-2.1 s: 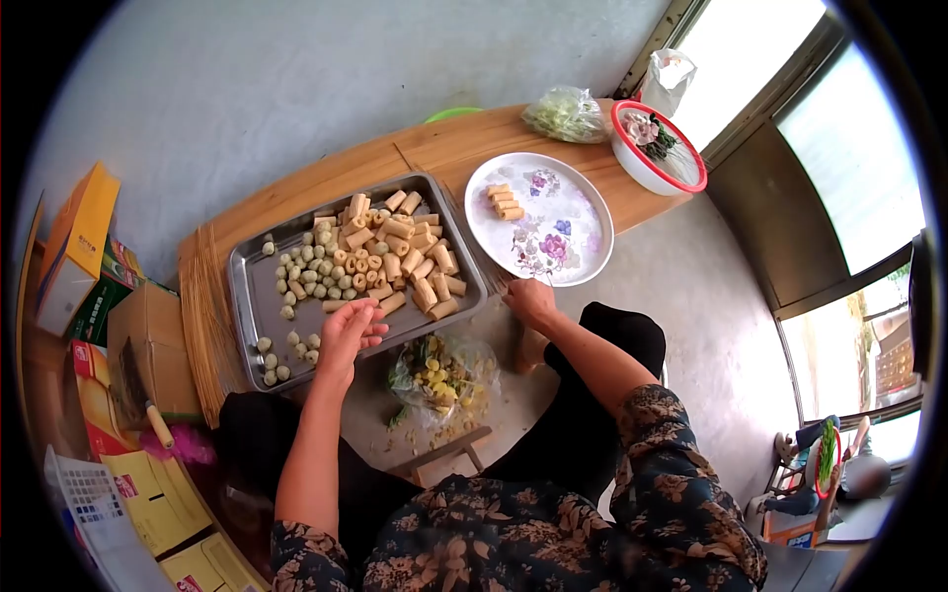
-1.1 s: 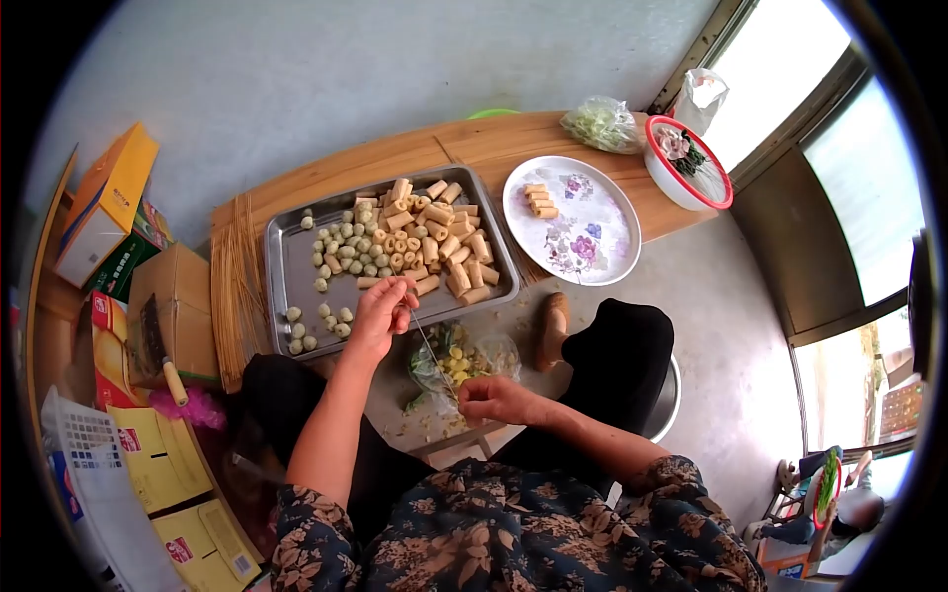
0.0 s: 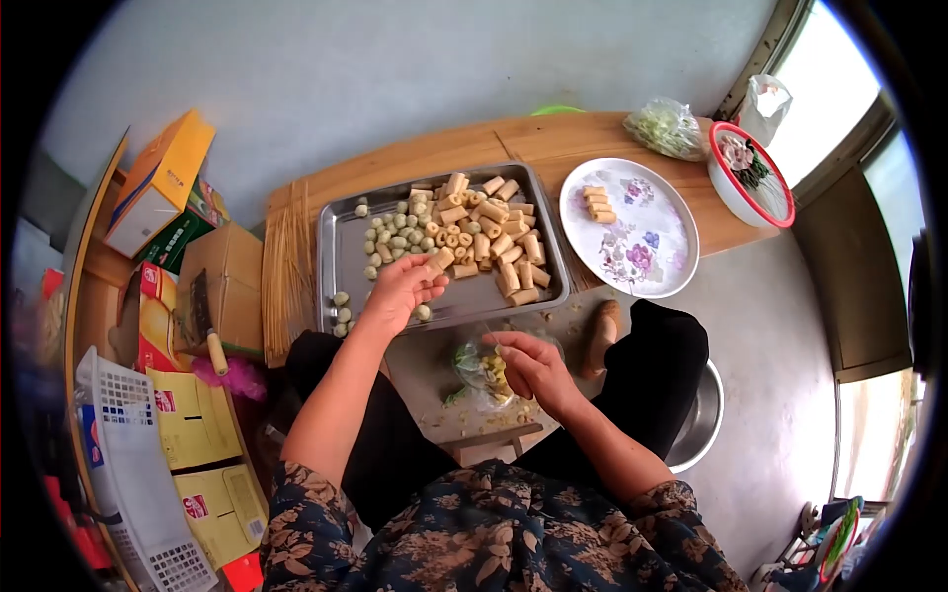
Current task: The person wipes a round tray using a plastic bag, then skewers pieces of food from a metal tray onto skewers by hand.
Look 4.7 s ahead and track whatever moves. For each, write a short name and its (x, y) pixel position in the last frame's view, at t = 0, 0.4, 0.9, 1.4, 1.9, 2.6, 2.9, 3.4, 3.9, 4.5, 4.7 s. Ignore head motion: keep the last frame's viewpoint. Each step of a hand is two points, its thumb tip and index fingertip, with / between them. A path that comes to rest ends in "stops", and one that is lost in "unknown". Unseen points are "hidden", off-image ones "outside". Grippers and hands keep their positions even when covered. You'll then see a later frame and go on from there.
thin bamboo skewer: (492, 340) (476, 343) (474, 344) (475, 342) (486, 338) (507, 327) (505, 329) (491, 341) (489, 343) (488, 335) (490, 333)
tan tube-shaped food piece: (440, 262) (420, 269) (423, 270) (436, 275) (471, 299) (495, 295) (492, 298) (473, 312) (472, 313) (473, 306) (474, 305)
tan tube-shaped food piece: (465, 271) (465, 271) (465, 271) (465, 271) (465, 271) (465, 271) (459, 280) (444, 269) (444, 269) (464, 283) (471, 289)
left hand: (429, 270)/(437, 264) (408, 272)/(417, 267) (410, 272)/(420, 267) (423, 279)/(431, 277) (456, 296)/(464, 295) (460, 297)/(461, 280) (456, 280)/(452, 275) (433, 265)/(440, 265) (435, 265)/(441, 263) (454, 280)/(456, 273) (462, 285)/(464, 277)

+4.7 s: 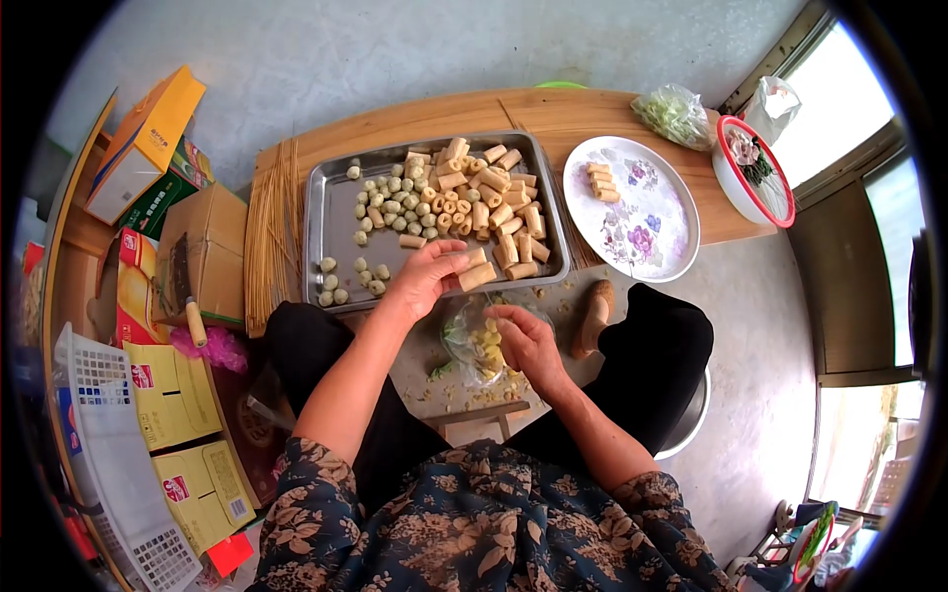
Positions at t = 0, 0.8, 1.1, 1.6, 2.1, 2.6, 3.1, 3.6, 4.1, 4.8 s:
thin bamboo skewer: (490, 308) (501, 304) (500, 305) (483, 310) (482, 311) (482, 312) (483, 309) (484, 308) (571, 274) (539, 299)
tan tube-shaped food piece: (476, 277) (492, 279) (489, 281) (471, 289) (470, 290) (469, 291) (471, 289) (475, 287) (568, 252) (533, 276)
tan tube-shaped food piece: (471, 259) (486, 264) (483, 265) (463, 273) (462, 273) (460, 273) (462, 273) (469, 273) (565, 235) (532, 257)
tan tube-shaped food piece: (412, 241) (412, 241) (414, 253) (433, 227) (436, 233) (435, 232) (436, 241) (451, 265) (546, 227) (610, 242)
left hand: (462, 255)/(464, 246) (415, 247)/(416, 241) (403, 250)/(403, 244) (420, 230)/(425, 234) (423, 233)/(428, 238) (423, 233)/(427, 239) (432, 240)/(436, 245) (459, 257)/(461, 264) (526, 261)/(526, 267) (531, 254)/(537, 249)

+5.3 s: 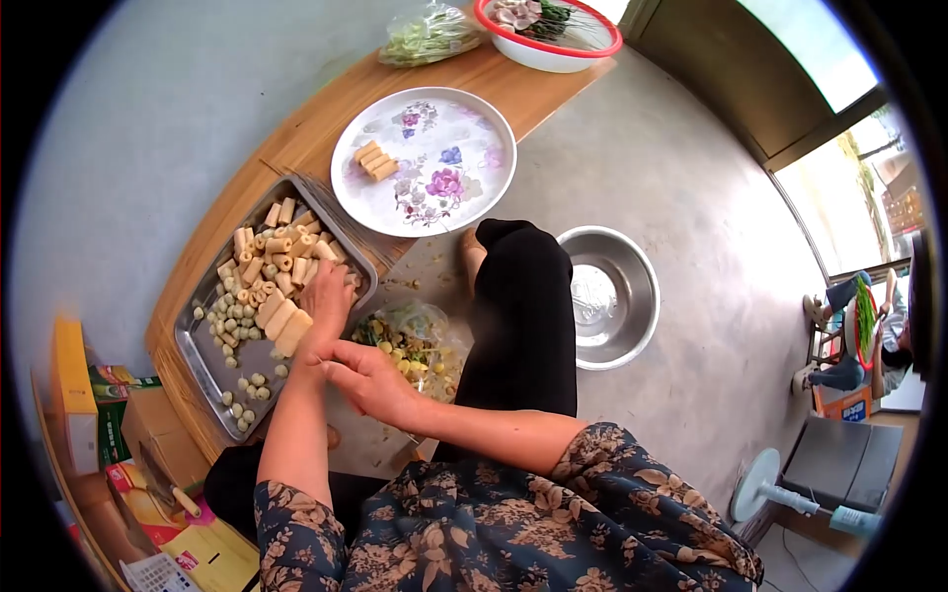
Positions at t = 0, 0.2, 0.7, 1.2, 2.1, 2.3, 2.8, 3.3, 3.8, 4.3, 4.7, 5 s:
thin bamboo skewer: (311, 352) (306, 354) (305, 370) (297, 411) (298, 405) (299, 404) (300, 398) (300, 394) (296, 390) (341, 260) (377, 184) (384, 182)
tan tube-shaped food piece: (293, 333) (289, 335) (281, 357) (266, 411) (269, 405) (270, 404) (272, 398) (274, 394) (269, 391) (300, 224) (362, 177) (368, 176)
tan tube-shaped food piece: (280, 320) (277, 321) (267, 347) (253, 404) (257, 399) (258, 398) (261, 391) (262, 385) (257, 382) (292, 213) (350, 174) (359, 171)
tan tube-shaped food piece: (270, 309) (266, 310) (257, 337) (242, 398) (246, 393) (247, 392) (250, 385) (251, 379) (246, 376) (285, 203) (341, 167) (347, 168)
tan tube-shaped food piece: (351, 280) (346, 287) (249, 333) (233, 364) (238, 364) (239, 361) (254, 360) (254, 360) (241, 364) (277, 196) (334, 161) (337, 162)
left hand: (348, 288)/(345, 270) (342, 294)/(336, 281) (241, 332)/(249, 326) (221, 369)/(230, 358) (225, 366)/(235, 358) (228, 366)/(237, 358) (242, 365)/(251, 354) (245, 365)/(254, 353) (242, 366)/(245, 349) (233, 365)/(245, 352) (242, 361)/(252, 351) (242, 361)/(252, 352)
right hand: (329, 368)/(314, 366) (323, 368)/(311, 366) (319, 385)/(307, 381) (311, 425)/(302, 420) (311, 419)/(305, 415) (313, 418)/(306, 414) (314, 413)/(308, 409) (315, 408)/(309, 405) (314, 406)/(312, 403) (349, 240)/(346, 244) (372, 191)/(373, 193) (374, 197)/(379, 194)

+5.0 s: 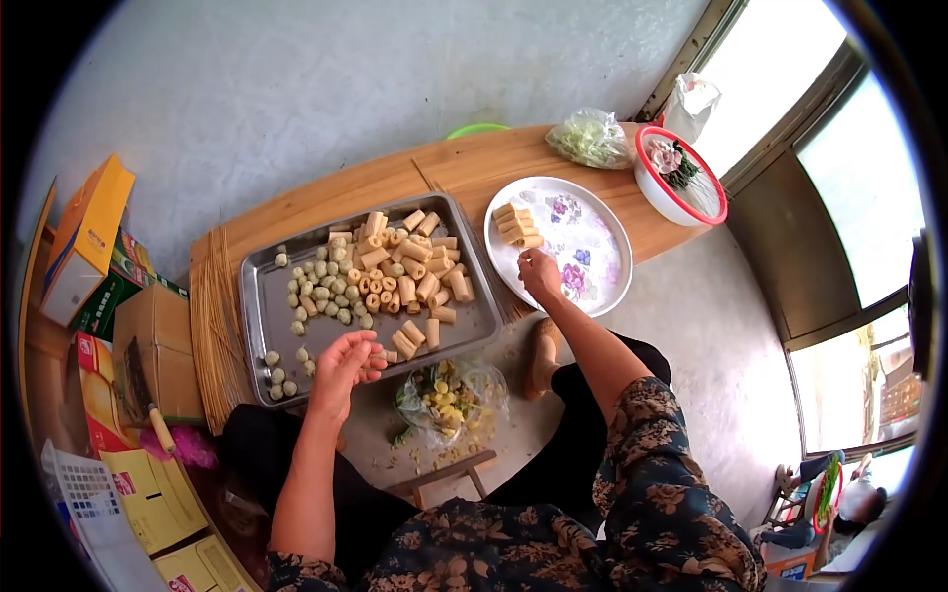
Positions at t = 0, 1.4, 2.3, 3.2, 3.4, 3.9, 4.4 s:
thin bamboo skewer: hidden (497, 359) (467, 394) (530, 314) (526, 318) (479, 348) (454, 373)
left hand: (365, 342)/(373, 338) (378, 353)/(387, 348) (461, 413)/(458, 417) (464, 287)/(459, 251) (446, 304)/(454, 279) (380, 326)/(395, 312) (391, 365)/(381, 349)
right hand: (523, 261)/(524, 259) (507, 371)/(501, 380) (465, 376)/(455, 380) (519, 345)/(504, 350) (514, 347)/(500, 351) (480, 367)/(464, 374) (454, 381)/(442, 386)

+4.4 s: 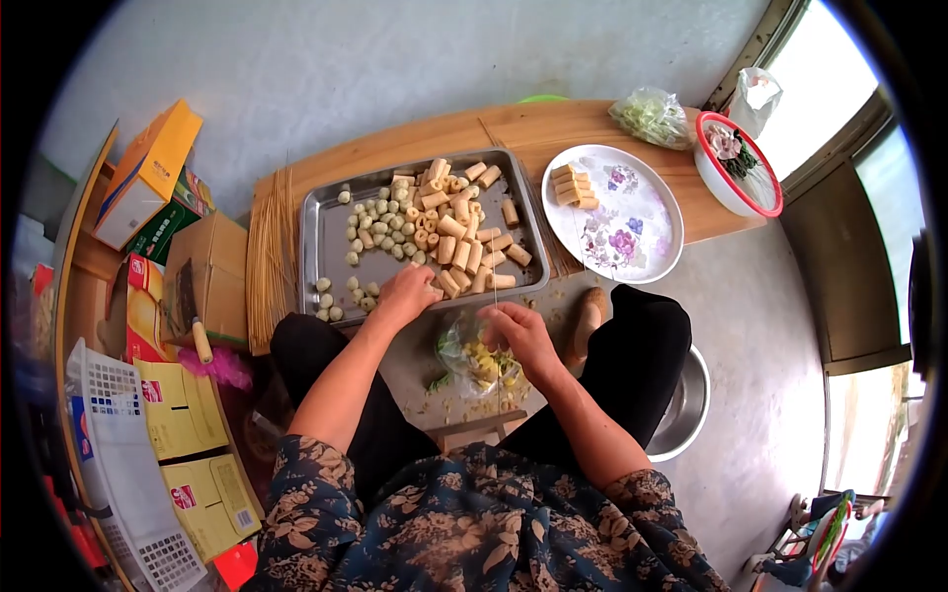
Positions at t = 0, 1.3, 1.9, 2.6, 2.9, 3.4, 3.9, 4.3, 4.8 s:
thin bamboo skewer: (495, 303) (479, 326) (478, 325) (491, 323) (493, 321) (481, 332) stops
tan tube-shaped food piece: (434, 293) (434, 266) (445, 275) (474, 291) (477, 291) (461, 302) stops
tan tube-shaped food piece: hidden hidden hidden (431, 292) (432, 292) (433, 259) stops
left hand: (437, 297)/(429, 281) (424, 261)/(431, 258) (438, 271)/(442, 265) (423, 289)/(427, 277) (425, 294)/(428, 284) (426, 260)/(430, 261) stops
right hand: (494, 311)/(482, 316) (474, 322)/(465, 317) (474, 321)/(464, 319) (483, 306)/(476, 312) (485, 305)/(478, 311) (472, 316)/(466, 321) stops

